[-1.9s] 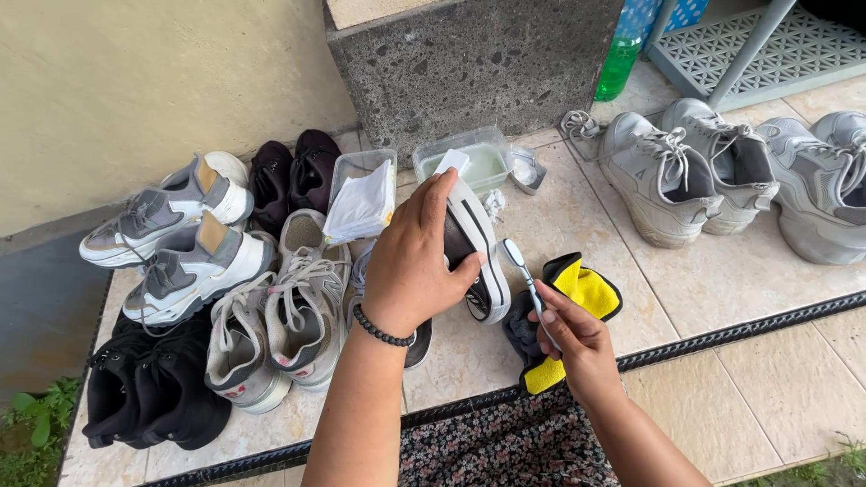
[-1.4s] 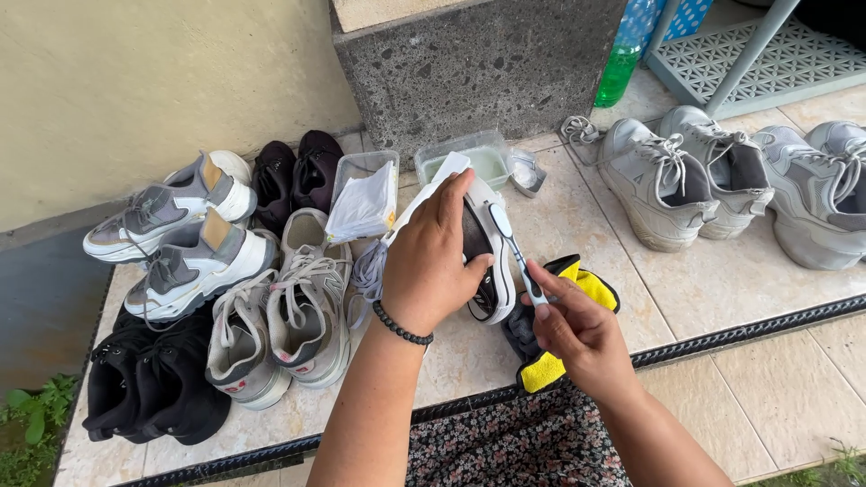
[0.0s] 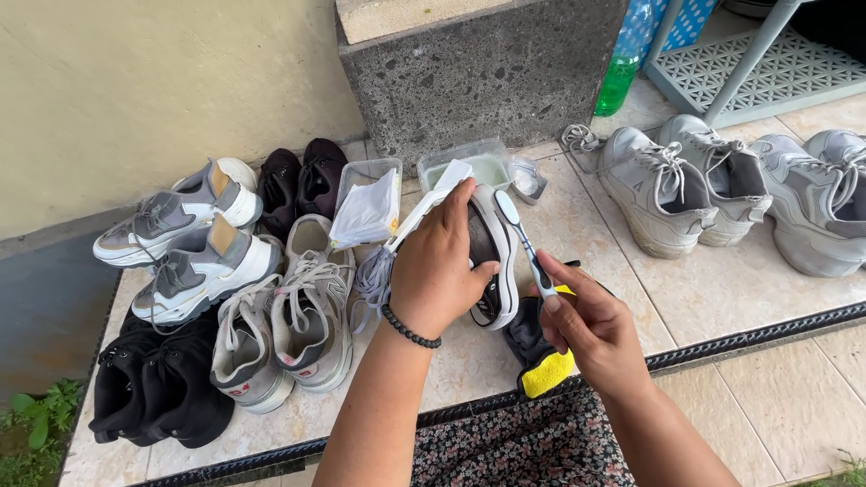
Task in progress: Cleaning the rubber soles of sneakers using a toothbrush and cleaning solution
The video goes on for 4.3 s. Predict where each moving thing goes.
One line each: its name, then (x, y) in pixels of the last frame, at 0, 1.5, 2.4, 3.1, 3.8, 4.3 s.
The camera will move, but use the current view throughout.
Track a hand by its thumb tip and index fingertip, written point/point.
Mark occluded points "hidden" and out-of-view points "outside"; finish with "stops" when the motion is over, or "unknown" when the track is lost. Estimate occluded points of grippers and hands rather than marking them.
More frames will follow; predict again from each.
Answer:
white and blue toothbrush: (532, 257) (554, 305) (538, 245) (543, 226) (550, 256) (558, 239)
left hand: (495, 267)/(470, 182) (488, 263)/(473, 182) (471, 205)/(484, 192) (470, 210)/(499, 203) (466, 210)/(499, 191) (474, 210)/(508, 198)
right hand: (549, 302)/(542, 255) (563, 323)/(550, 296) (540, 243)/(536, 238) (555, 224)/(550, 221) (559, 256)/(554, 254) (567, 237)/(561, 236)

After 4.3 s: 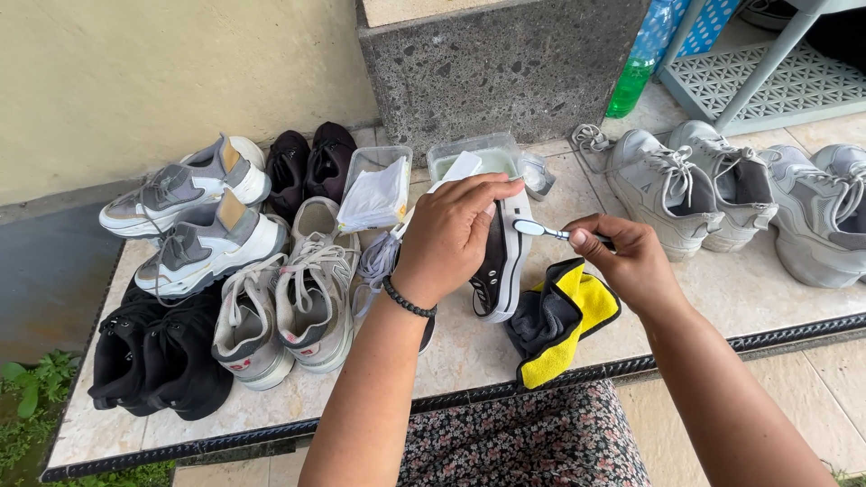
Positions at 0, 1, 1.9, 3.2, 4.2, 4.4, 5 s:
black canvas sneaker with white rubber sole: (497, 249) (503, 252) (484, 244) (484, 244) (493, 251) (492, 246) (477, 241)
white and blue toothbrush: (564, 235) (575, 232) (540, 277) (547, 262) (560, 200) (556, 215) (539, 261)
left hand: (486, 201)/(519, 191) (490, 207)/(530, 193) (463, 190)/(497, 179) (466, 190)/(503, 175) (478, 199)/(514, 177) (472, 197)/(510, 175) (451, 194)/(489, 171)
right hand: (573, 234)/(567, 233) (585, 232)/(577, 230) (545, 277)/(543, 273) (555, 260)/(552, 253) (575, 196)/(572, 202) (568, 213)/(565, 212) (543, 260)/(542, 255)

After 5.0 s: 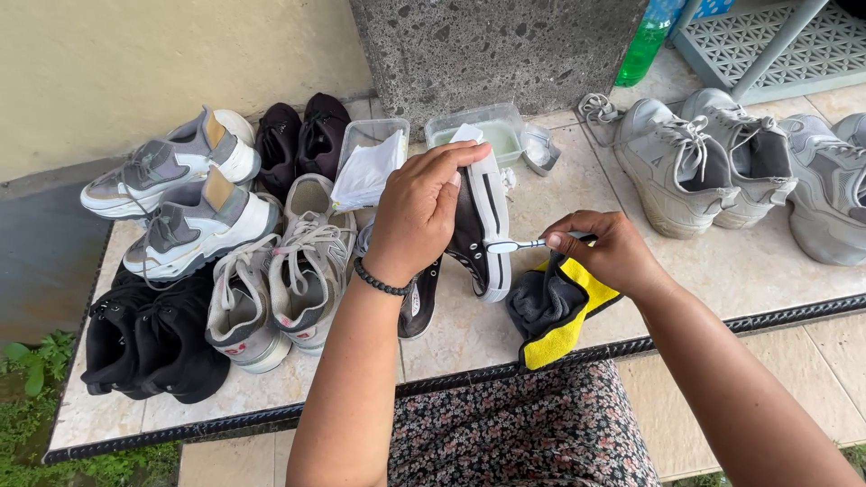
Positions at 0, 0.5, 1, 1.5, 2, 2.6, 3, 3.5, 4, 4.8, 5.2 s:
black canvas sneaker with white rubber sole: (478, 223) (487, 225) (490, 230) (483, 225) (478, 223) (485, 227) (497, 232) (489, 225) (480, 221) (494, 225) (487, 222)
white and blue toothbrush: (541, 242) (547, 287) (553, 201) (544, 235) (536, 262) (545, 284) (556, 188) (547, 230) (530, 277) (551, 200) (536, 253)
left hand: (449, 173)/(490, 148) (459, 179)/(500, 166) (462, 182)/(506, 168) (459, 177)/(502, 161) (448, 172)/(488, 155) (457, 174)/(498, 157) (470, 177)/(511, 166) (459, 173)/(501, 157) (449, 171)/(488, 152) (467, 177)/(512, 155) (453, 172)/(498, 150)
right hand: (546, 242)/(545, 236) (552, 286)/(548, 283) (562, 199)/(556, 200) (550, 234)/(543, 231) (538, 261)/(535, 258) (551, 282)/(547, 282) (571, 188)/(564, 190) (554, 228)/(551, 229) (536, 275)/(534, 274) (560, 202)/(555, 196) (541, 250)/(539, 247)

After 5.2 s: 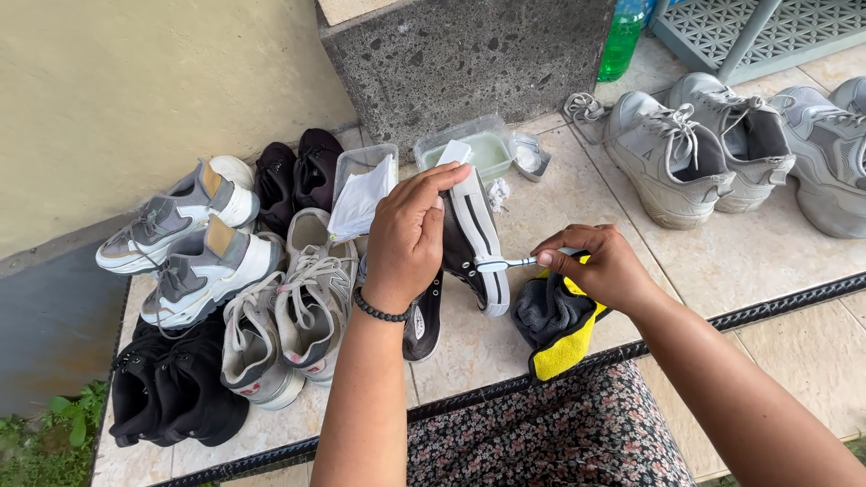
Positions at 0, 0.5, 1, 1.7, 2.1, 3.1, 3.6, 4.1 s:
white and blue toothbrush: (532, 261) (539, 304) (542, 189) (547, 208) (546, 244) (549, 206) (538, 249) (538, 273)
left hand: (432, 196)/(472, 169) (431, 196)/(469, 169) (449, 204)/(490, 173) (452, 204)/(495, 168) (446, 202)/(489, 166) (451, 212)/(496, 169) (434, 199)/(474, 165) (434, 200)/(475, 167)
right hand: (536, 257)/(535, 254) (545, 302)/(544, 299) (552, 187)/(556, 184) (556, 206)/(558, 200) (559, 243)/(557, 235) (557, 203)/(562, 200) (546, 247)/(547, 240) (545, 274)/(547, 267)

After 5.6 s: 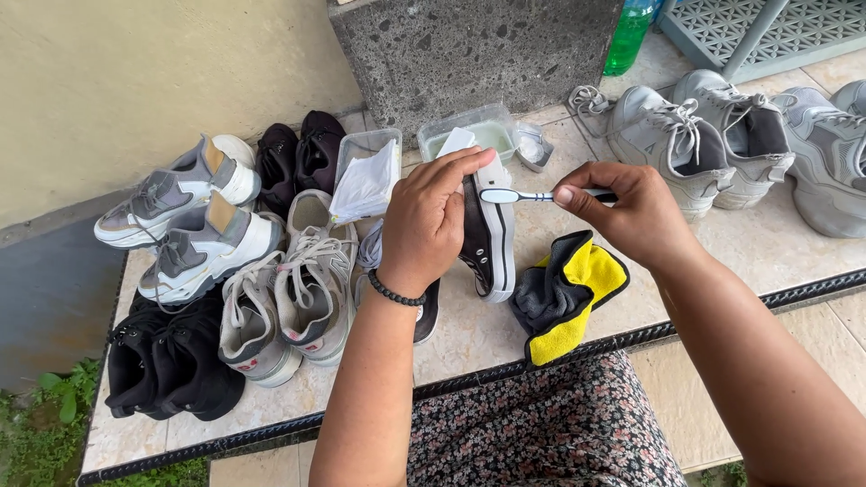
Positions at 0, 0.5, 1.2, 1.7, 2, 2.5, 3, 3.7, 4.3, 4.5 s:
black canvas sneaker with white rubber sole: (484, 230) (473, 223) (478, 227) (481, 230) (477, 229) (470, 224) (473, 224) (486, 234) (469, 225) (466, 225)
white and blue toothbrush: (545, 196) (534, 245) (542, 287) (548, 188) (546, 213) (540, 230) (542, 256) (555, 202) (537, 242) (533, 260)
left hand: (449, 186)/(494, 153) (439, 178)/(481, 145) (444, 181)/(487, 150) (445, 185)/(492, 154) (442, 183)/(485, 152) (436, 180)/(476, 150) (439, 179)/(481, 152) (455, 185)/(502, 157) (432, 180)/(475, 150) (427, 180)/(469, 151)
right hand: (558, 196)/(558, 196) (540, 241)/(542, 240) (551, 286)/(550, 283) (560, 188)/(560, 188) (554, 211)/(553, 210) (545, 228)/(546, 228) (547, 255)/(546, 253) (566, 204)/(564, 206) (541, 240)/(542, 239) (538, 261)/(540, 259)

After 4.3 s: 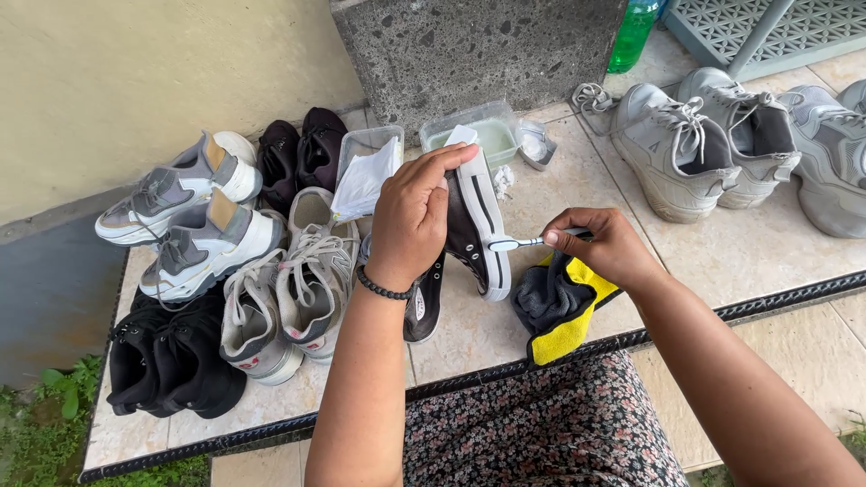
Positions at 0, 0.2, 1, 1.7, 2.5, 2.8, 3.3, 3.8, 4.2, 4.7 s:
black canvas sneaker with white rubber sole: (472, 225) (469, 224) (484, 227) (481, 220) (498, 225) (486, 220) (500, 216) (514, 220) (500, 210) (496, 215)
white and blue toothbrush: (540, 241) (535, 259) (545, 206) (553, 290) (635, 174) (575, 170) (625, 224) (605, 167) (607, 205) (581, 167)
yellow and dark gray microfiber cloth: (559, 299) (559, 299) (559, 299) (559, 299) (553, 230) (518, 234) (524, 238) (543, 246) (529, 252) (527, 249)
left hand: (436, 179)/(479, 148) (430, 178)/(473, 149) (447, 181)/(495, 151) (443, 177)/(487, 146) (465, 186)/(509, 152) (471, 185)/(498, 153) (486, 187)/(522, 157) (500, 188)/(533, 141) (468, 183)/(503, 135) (475, 179)/(512, 134)
right hand: (544, 239)/(545, 239) (541, 260)/(542, 258) (555, 207)/(553, 205) (564, 290)/(564, 282) (558, 186)/(563, 179) (497, 171)/(514, 152) (533, 193)/(545, 183) (516, 178)/(547, 157) (520, 207)/(536, 196) (493, 180)/(515, 164)

